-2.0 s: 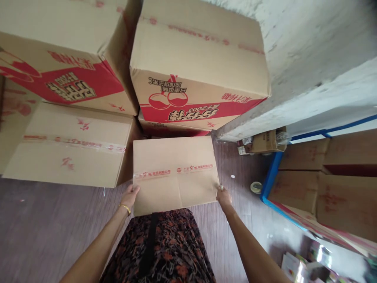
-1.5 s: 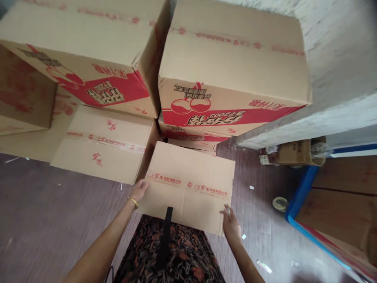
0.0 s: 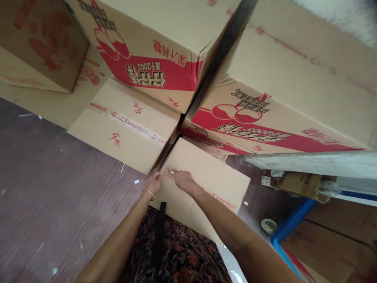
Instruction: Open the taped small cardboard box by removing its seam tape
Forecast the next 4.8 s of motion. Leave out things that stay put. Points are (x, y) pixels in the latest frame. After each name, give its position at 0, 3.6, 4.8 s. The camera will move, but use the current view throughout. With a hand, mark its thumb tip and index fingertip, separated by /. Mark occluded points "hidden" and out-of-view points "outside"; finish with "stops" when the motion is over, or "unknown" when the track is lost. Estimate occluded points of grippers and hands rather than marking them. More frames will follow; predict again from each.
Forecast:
small taped cardboard box: (197, 191) (197, 180) (196, 179)
small utility knife: (171, 171) (244, 206) (243, 204)
left hand: (160, 175)/(161, 179) (184, 170)/(176, 172) unknown
right hand: (177, 177)/(175, 176) (247, 212)/(242, 207) (242, 204)/(236, 205)

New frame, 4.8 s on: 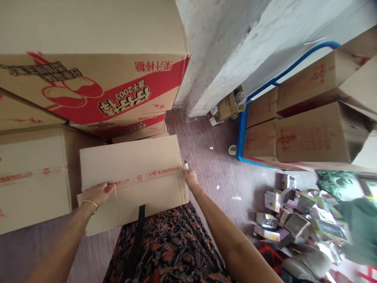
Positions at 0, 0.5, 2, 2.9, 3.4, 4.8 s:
small utility knife: (186, 167) (181, 169) hidden (162, 174) (160, 173) (147, 193)

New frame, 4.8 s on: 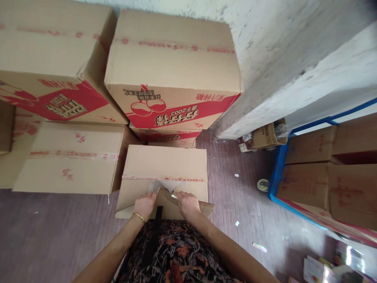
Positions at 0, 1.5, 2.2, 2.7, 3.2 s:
small utility knife: (174, 196) (175, 193) (176, 205) (176, 201) (177, 204)
left hand: (153, 197)/(155, 197) (163, 189)/(167, 185) (161, 200)/(164, 199) (160, 195)/(160, 189) (159, 198)/(160, 198)
right hand: (179, 200)/(175, 197) (180, 197)/(177, 195) (180, 208)/(175, 203) (180, 206)/(176, 202) (180, 209)/(176, 205)

